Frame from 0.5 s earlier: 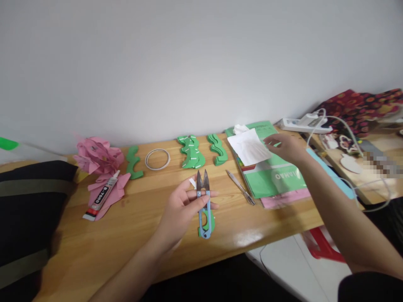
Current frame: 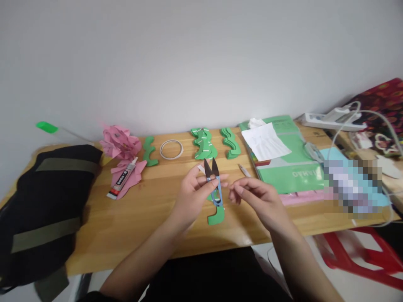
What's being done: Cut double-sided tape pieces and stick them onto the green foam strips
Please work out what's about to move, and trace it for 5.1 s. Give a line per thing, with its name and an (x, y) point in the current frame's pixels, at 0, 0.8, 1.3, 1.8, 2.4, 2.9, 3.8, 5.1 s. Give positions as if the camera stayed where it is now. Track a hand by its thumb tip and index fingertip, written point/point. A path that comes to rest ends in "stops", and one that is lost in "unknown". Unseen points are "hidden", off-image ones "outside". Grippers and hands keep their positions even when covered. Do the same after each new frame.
blue-handled thread snips: (213, 181) (216, 193) (248, 188) (249, 187) (250, 190) (238, 194) (225, 193) (223, 192)
small white tape piece: (201, 169) (203, 178) (215, 189) (218, 187) (218, 188) (210, 177) (214, 179) (213, 180)
left hand: (223, 179)/(214, 166) (219, 192)/(211, 166) (195, 182)/(227, 179) (209, 184)/(215, 184) (216, 187)/(216, 194) (210, 179)/(208, 181) (215, 183)/(213, 184) (215, 184)/(213, 186)
right hand: (236, 187)/(234, 194) (214, 203)/(216, 205) (220, 191)/(220, 194) (223, 188)/(221, 192) (226, 190)/(220, 189) (237, 186)/(221, 192) (226, 188)/(222, 210) (223, 189)/(228, 213)

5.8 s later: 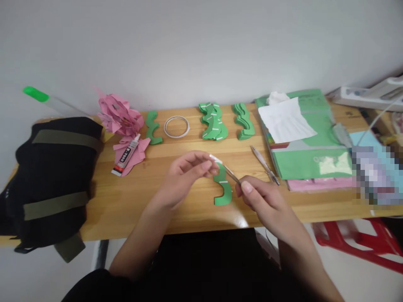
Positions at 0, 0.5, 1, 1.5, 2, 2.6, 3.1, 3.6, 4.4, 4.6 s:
blue-handled thread snips: (234, 177) (238, 204) (254, 218) (253, 209) (238, 199) (235, 198) (244, 207) (256, 204) (249, 200) (252, 200)
small white tape piece: (216, 159) (228, 196) (221, 216) (230, 216) (218, 207) (218, 206) (219, 206) (219, 206) hidden hidden
thin white tape piece: hidden hidden (211, 194) (205, 192) hidden hidden hidden (208, 190) (214, 180) (207, 176)
left hand: (218, 165)/(215, 164) (223, 194)/(223, 175) (215, 213)/(210, 197) (205, 213)/(207, 195) (208, 226)/(217, 222) (218, 231)/(220, 213) (223, 239)/(220, 216) (210, 209)/(209, 193) (217, 200)/(215, 184) (214, 198)/(205, 180)
right hand: (240, 182)/(241, 201) (231, 208)/(240, 210) (236, 221)/(236, 215) (234, 211)/(236, 215) (223, 203)/(227, 209) (225, 203)/(226, 210) (232, 208)/(226, 209) (243, 206)/(237, 205) (239, 206)/(228, 202) (239, 205)/(230, 201)

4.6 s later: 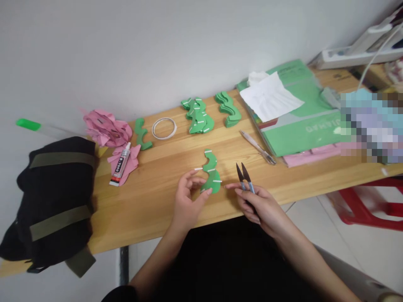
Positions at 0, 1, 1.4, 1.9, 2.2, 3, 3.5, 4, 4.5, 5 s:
blue-handled thread snips: (246, 183) (231, 140) (225, 125) (223, 126) (224, 127) (217, 173) (219, 177) (229, 176) (232, 181) (236, 171)
wavy green foam strip: (212, 173) (198, 110) (198, 113) (198, 113) (198, 113) hidden hidden hidden hidden hidden
wavy green foam strip: hidden hidden hidden (139, 132) (139, 129) (195, 171) (194, 172) (203, 171) (204, 172) (212, 170)
wavy green foam strip: hidden hidden hidden (139, 132) (139, 129) (193, 172) (192, 174) (198, 171) (195, 178) (161, 164)
thin white tape piece: (198, 169) hidden hidden hidden (137, 133) (184, 171) (176, 173) (190, 174) hidden hidden
left hand: (209, 188)/(197, 172) (194, 124)/(183, 108) (181, 133)/(169, 116) (148, 147)/(147, 132) (144, 141)/(132, 127) (195, 194)/(182, 176) (193, 198)/(176, 175) (200, 199)/(187, 179) (194, 199)/(185, 185) (160, 186)/(150, 168)

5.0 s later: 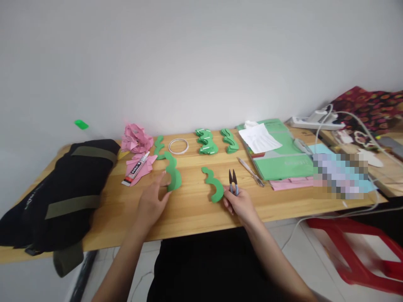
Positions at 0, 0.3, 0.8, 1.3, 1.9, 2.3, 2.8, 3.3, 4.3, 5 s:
blue-handled thread snips: (234, 184) (227, 187) (226, 179) (225, 176) (219, 189) (213, 192) (212, 192) (211, 193) (227, 191) (220, 186)
wavy green foam strip: (213, 184) (210, 184) (204, 185) stops
wavy green foam strip: (173, 172) (169, 174) (166, 177) (166, 177) (166, 177) (166, 177) (166, 177) (166, 177) (165, 173) (181, 176)
thin white tape piece: hidden hidden (203, 183) (205, 185) (203, 198) (200, 202) stops
left hand: (168, 190)/(165, 173) (167, 193)/(162, 175) (198, 200)/(201, 188) (202, 196)/(205, 188) (193, 211)/(198, 206) (193, 212)/(198, 208) (191, 212)/(197, 206) (197, 214)/(199, 205) (172, 192)/(167, 183) (181, 168)/(179, 165)
right hand: (220, 189)/(223, 195) (216, 190)/(219, 200) (213, 181)/(211, 189) (208, 182)/(212, 190) (206, 196)/(210, 203) (204, 200)/(207, 206) (203, 200)/(208, 207) (204, 202)/(206, 206) (217, 195)/(222, 205) (212, 188)/(210, 196)

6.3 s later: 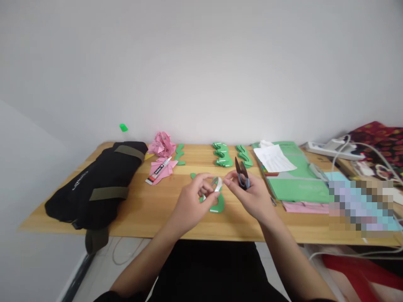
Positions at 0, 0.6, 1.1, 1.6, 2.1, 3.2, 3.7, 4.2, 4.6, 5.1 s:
blue-handled thread snips: (242, 174) (249, 120) (232, 133) (232, 134) (234, 133) (237, 140) (236, 144) (236, 140) (238, 142) (243, 130)
double-sided tape roll: (214, 186) (212, 154) (214, 146) (214, 148) (215, 155) (223, 149) (223, 154) (223, 145) (222, 143) (219, 159)
small white tape piece: hidden hidden hidden hidden hidden (211, 126) (215, 129) (208, 125) (204, 123) (202, 123)
small white tape piece: hidden hidden hidden hidden hidden hidden (231, 133) (224, 122) (219, 120) (216, 118)
left hand: (217, 191)/(216, 180) (220, 141)/(217, 143) (219, 135)/(220, 135) (223, 137)/(223, 137) (227, 145)/(227, 146) (228, 142)/(225, 135) (231, 148)/(230, 135) (228, 144)/(223, 129) (228, 142)/(219, 122) (229, 142)/(214, 122)
right hand: (225, 179)/(226, 183) (243, 122)/(235, 123) (234, 127)/(239, 150) (233, 129)/(236, 151) (235, 130)/(235, 150) (238, 136)/(252, 154) (236, 141)/(251, 158) (239, 136)/(247, 157) (240, 137)/(248, 159) (244, 123)/(238, 144)

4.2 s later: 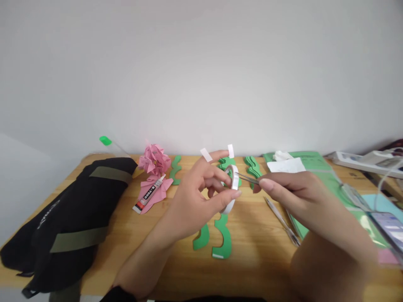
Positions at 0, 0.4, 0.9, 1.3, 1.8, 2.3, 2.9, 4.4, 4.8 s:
blue-handled thread snips: (251, 180) (254, 187) (262, 163) (267, 157) (267, 162) (275, 160) (254, 177) (270, 165) (291, 154)
double-sided tape roll: (230, 190) (228, 185) (224, 211) (233, 190) (234, 182) (235, 189) (234, 197) (197, 159) (200, 173)
small white tape piece: (206, 154) (201, 152) (197, 150) (193, 149) (195, 152) (197, 153) (191, 154) (186, 133) (191, 143)
small white tape piece: (231, 151) (223, 147) (219, 141) (213, 137) (213, 135) (216, 136) (210, 132) (195, 123) (203, 135)
small white tape piece: hidden hidden hidden hidden hidden hidden (238, 169) (202, 142) (216, 151)
left hand: (239, 190)/(229, 161) (238, 185)/(223, 150) (241, 186)/(216, 144) (240, 190)/(211, 136) (238, 190)/(216, 136) (240, 190)/(216, 137) (238, 188)/(209, 132) (203, 162)/(195, 126) (214, 158)/(204, 137)
right hand: (257, 182)/(268, 205) (262, 189)/(271, 212) (266, 158)/(252, 179) (254, 159)/(245, 169) (251, 169)/(240, 167) (257, 166)/(247, 165) (256, 175)/(271, 199) (273, 160)/(273, 183) (293, 149)/(271, 170)

